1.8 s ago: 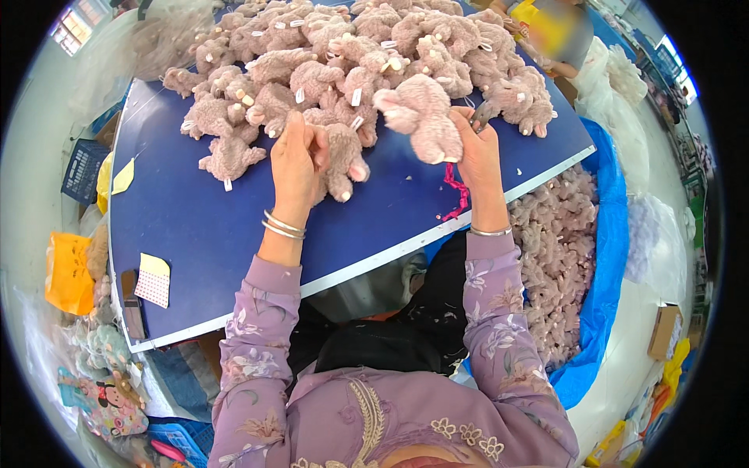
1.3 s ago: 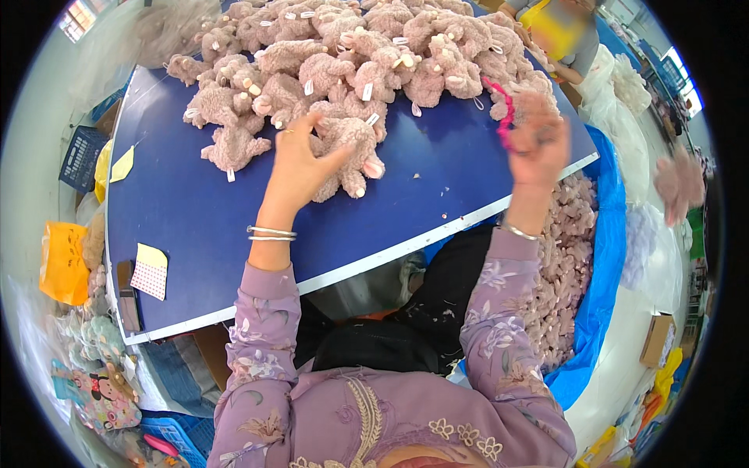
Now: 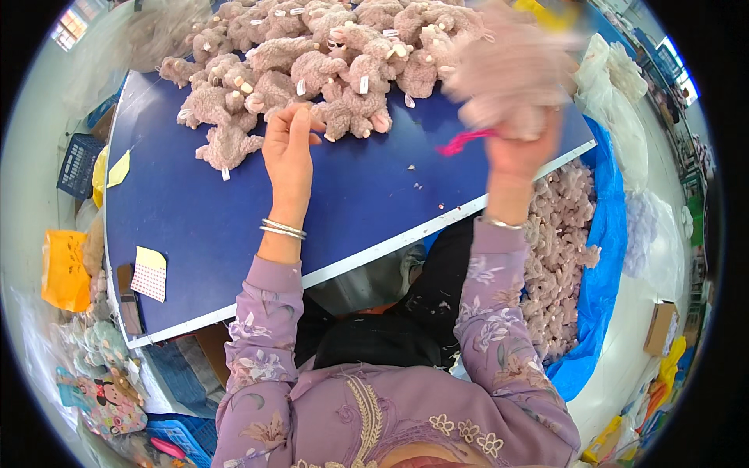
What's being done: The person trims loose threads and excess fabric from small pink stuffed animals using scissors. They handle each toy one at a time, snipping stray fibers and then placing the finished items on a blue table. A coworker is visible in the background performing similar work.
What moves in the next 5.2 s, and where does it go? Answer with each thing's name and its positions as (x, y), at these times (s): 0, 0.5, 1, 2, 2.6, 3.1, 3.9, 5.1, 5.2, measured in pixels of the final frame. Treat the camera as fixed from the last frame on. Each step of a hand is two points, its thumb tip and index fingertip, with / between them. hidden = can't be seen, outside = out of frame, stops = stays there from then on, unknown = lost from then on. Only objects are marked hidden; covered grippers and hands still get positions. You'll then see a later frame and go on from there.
thread snips with pink cord: (441, 114) (427, 117) (441, 123) (422, 121) (435, 105) (392, 126) (401, 130) (506, 107) (453, 121)
pink plush toy: (353, 112) (371, 121) (375, 124) (367, 111) (613, 268) hidden hidden hidden hidden
pink plush toy: (273, 92) (273, 92) (273, 92) (273, 92) (272, 105) (289, 130) (320, 149) hidden hidden
pink plush toy: (228, 146) (228, 146) (228, 146) (228, 146) (228, 146) (228, 146) (228, 146) (241, 139) (255, 137)
left hand: (311, 111)/(312, 107) (360, 144)/(344, 121) (354, 128)/(359, 124) (356, 129)/(363, 128) (312, 135)/(306, 120) (301, 136)/(287, 118) (311, 145)/(310, 133) (243, 153)/(221, 131) (249, 153)/(232, 132)
right hand: (552, 113)/(529, 100) (405, 118)/(410, 117) (413, 129)/(401, 124) (392, 123)/(392, 132) (412, 105)/(405, 108) (371, 133)/(379, 127) (367, 133)/(366, 130) (531, 87)/(488, 71) (461, 91)/(435, 88)

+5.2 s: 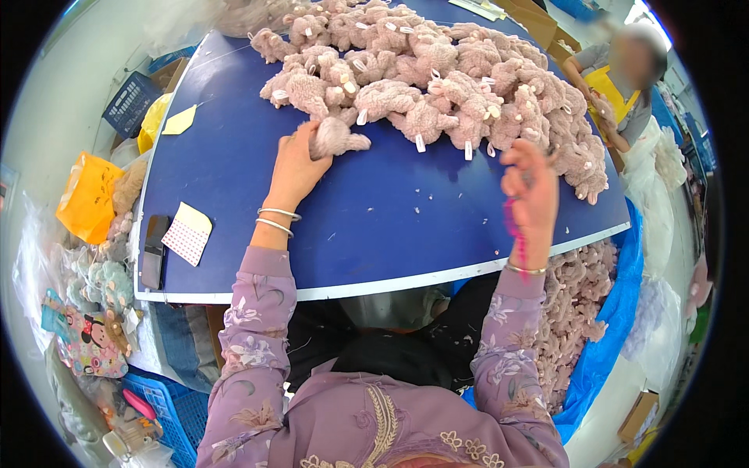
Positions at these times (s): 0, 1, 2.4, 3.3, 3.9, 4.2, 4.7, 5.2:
thread snips with pink cord: (525, 178) (470, 167) (451, 175) (478, 159) (448, 173) (475, 163) (510, 150) (480, 157)
pink plush toy: (335, 137) (399, 167) hidden hidden hidden hidden hidden hidden
pink plush toy: (385, 98) (385, 98) (401, 201) (400, 145) (395, 138) (546, 121) hidden hidden
pink plush toy: (424, 121) (424, 121) (424, 121) (424, 121) (424, 121) (424, 121) (424, 125) (415, 153)
left hand: (328, 150)/(316, 125) (363, 142)/(381, 145) (379, 168)/(397, 174) (373, 137)/(379, 139) (367, 137)/(374, 141) (374, 138)/(381, 129) (409, 142)/(407, 115) (379, 135)/(391, 122)
right hand: (539, 154)/(517, 145) (441, 166)/(434, 159) (421, 185)/(416, 167) (448, 157)/(438, 151) (423, 180)/(418, 177) (569, 175)/(550, 152) (490, 140)/(480, 144) (442, 160)/(443, 148)

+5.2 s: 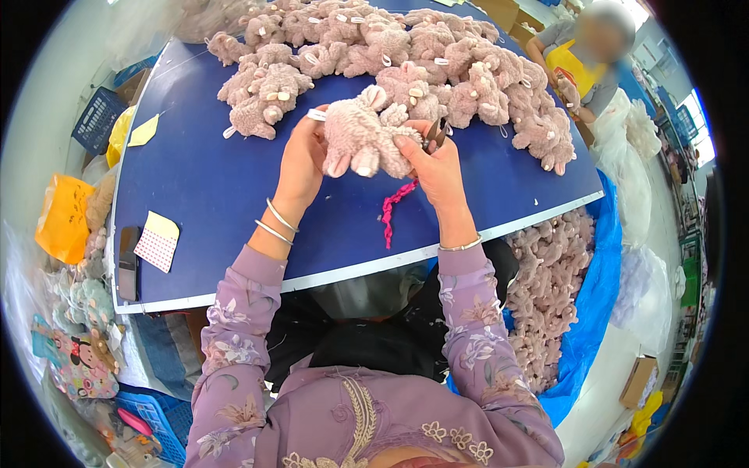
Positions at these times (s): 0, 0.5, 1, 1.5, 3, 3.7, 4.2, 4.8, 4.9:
thread snips with pink cord: (435, 136) (420, 144) (424, 141) (424, 143) (496, 142) (406, 130) (418, 136) (448, 128) (457, 132)
pink plush toy: (365, 136) (342, 142) (372, 129) (364, 135) (651, 280) hidden hidden hidden hidden
pink plush toy: (279, 88) (279, 88) (279, 88) (279, 88) (273, 90) (352, 144) (367, 144) (378, 141) (387, 137)
left hand: (331, 123)/(342, 110) (324, 123)/(331, 114) (352, 138)/(361, 153) (350, 142)/(359, 140) (275, 103)/(261, 86) (348, 166)/(348, 132) (347, 147)/(357, 138) (356, 151)/(365, 143) (357, 151)/(365, 141)
right hand: (396, 142)/(397, 131) (387, 155)/(385, 149) (391, 145)/(393, 138) (390, 149)/(387, 142) (500, 122)/(485, 117) (389, 132)/(385, 140) (396, 139)/(394, 142) (430, 126)/(425, 124) (433, 127)/(427, 121)

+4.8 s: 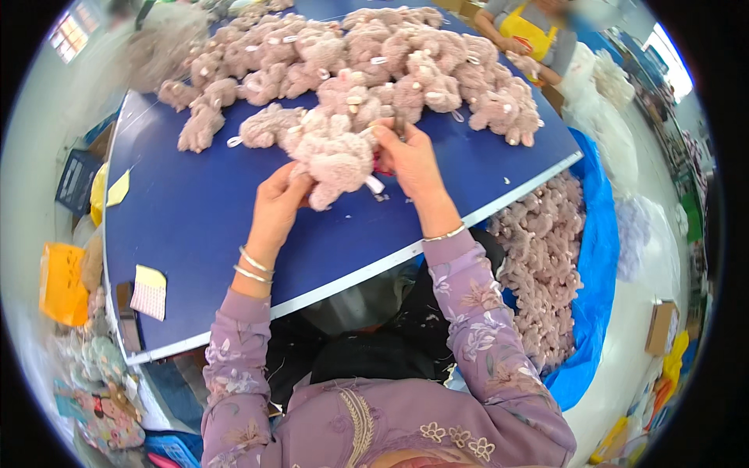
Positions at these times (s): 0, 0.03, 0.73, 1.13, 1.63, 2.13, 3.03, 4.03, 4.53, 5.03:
thread snips with pink cord: (398, 128) (408, 130) (378, 155) (374, 153) (368, 157) (361, 161) (519, 126) (366, 164) (368, 158) (355, 171)
pink plush toy: (332, 156) (339, 150) (336, 181) (321, 177) (360, 173) (300, 145) (633, 99) hidden hidden hidden
pink plush toy: (269, 125) (269, 125) (269, 125) (269, 125) (269, 125) (269, 125) (279, 125) (312, 160) (314, 160) (306, 156)
left hand: (311, 172)/(319, 161) (311, 171)/(319, 159) (310, 167)/(297, 146) (273, 151)/(281, 153) (309, 169)/(320, 151) (298, 159)/(294, 154) (274, 130)/(265, 119) (295, 175)/(291, 161) (297, 172)/(290, 165) (290, 172)/(282, 164)
right hand: (379, 130)/(375, 129) (382, 130)/(376, 126) (355, 175)/(348, 160) (350, 170)/(342, 158) (373, 156)/(374, 143) (348, 161)/(341, 160) (549, 112)/(500, 77) (344, 172)/(335, 147) (338, 163)/(348, 152) (327, 179)/(333, 173)

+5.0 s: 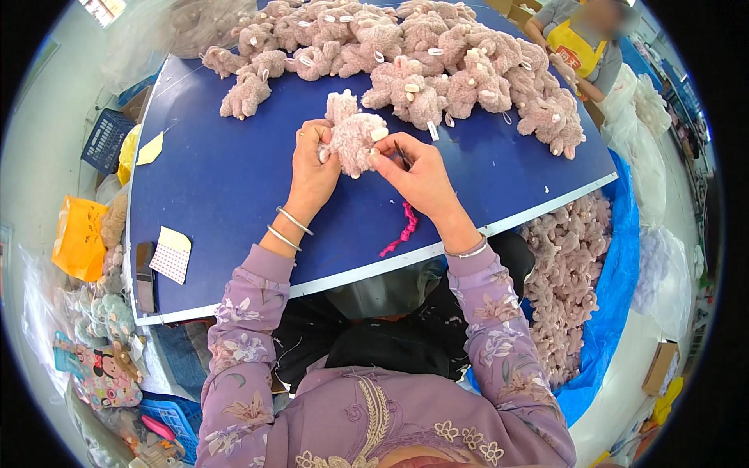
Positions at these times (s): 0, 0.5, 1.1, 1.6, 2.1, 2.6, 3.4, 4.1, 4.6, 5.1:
thread snips with pink cord: (401, 157) (421, 141) (439, 132) (432, 134) (424, 145) (412, 152) (407, 159) (393, 164) (565, 141) (438, 127)
pink plush toy: (352, 136) (366, 108) (369, 146) (361, 152) (340, 132) (322, 138) (331, 134) (336, 138) (638, 113) hidden
pink plush toy: (245, 95) (245, 95) (245, 95) (245, 95) (245, 95) (245, 95) (245, 95) (245, 95) (245, 95) (320, 125)
left hand: (333, 151)/(327, 141) (351, 154)/(348, 149) (345, 134)/(366, 129) (361, 157)/(366, 138) (326, 140)/(327, 130) (310, 138)/(298, 100) (320, 128)/(322, 116) (331, 135)/(337, 122) (292, 100)/(290, 94) (312, 124)/(311, 114)
right hand: (373, 162)/(379, 156) (399, 138)/(402, 140) (421, 144)/(411, 133) (418, 137)/(408, 133) (403, 144)/(404, 133) (382, 157)/(388, 154) (376, 158)/(383, 160) (366, 167)/(374, 149) (588, 134)/(557, 97) (417, 126)/(412, 132)

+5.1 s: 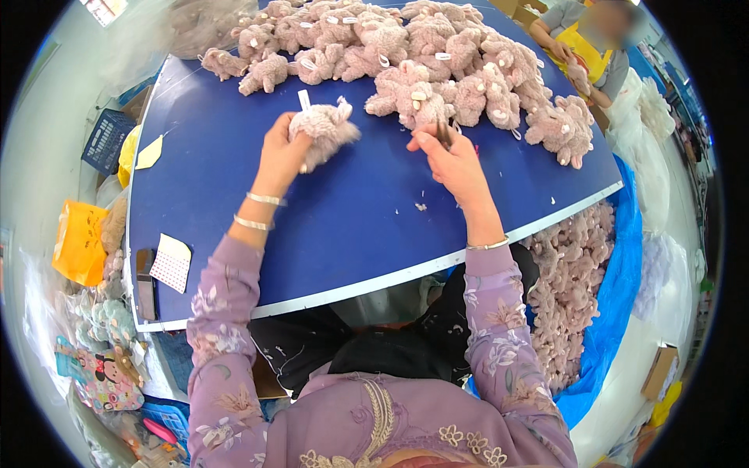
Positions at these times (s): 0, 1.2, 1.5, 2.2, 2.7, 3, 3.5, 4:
thread snips with pink cord: (444, 136) (427, 148) (437, 143) (444, 146) (443, 118) (439, 127) (444, 117) (467, 129)
pink plush toy: (322, 131) (384, 175) (386, 171) (390, 174) (677, 271) hidden hidden hidden
pink plush toy: (427, 108) (427, 108) (427, 108) (427, 108) (422, 114) (399, 144) (354, 153) (340, 137)
pink plush toy: (398, 88) (398, 88) (398, 88) (398, 88) (398, 88) (350, 116) (338, 109) (338, 109)
left hand: (314, 131)/(312, 120) (360, 169)/(351, 161) (299, 141)/(309, 149) (332, 153)/(353, 162) (335, 153)/(353, 159) (342, 153)/(348, 145) (331, 155)/(337, 143) (316, 148)/(325, 135)
right hand: (423, 135)/(417, 140) (396, 154)/(400, 144) (404, 148)/(407, 141) (429, 151)/(430, 147) (430, 122)/(436, 106) (421, 147)/(412, 135) (413, 121)/(404, 118) (435, 130)/(431, 147)

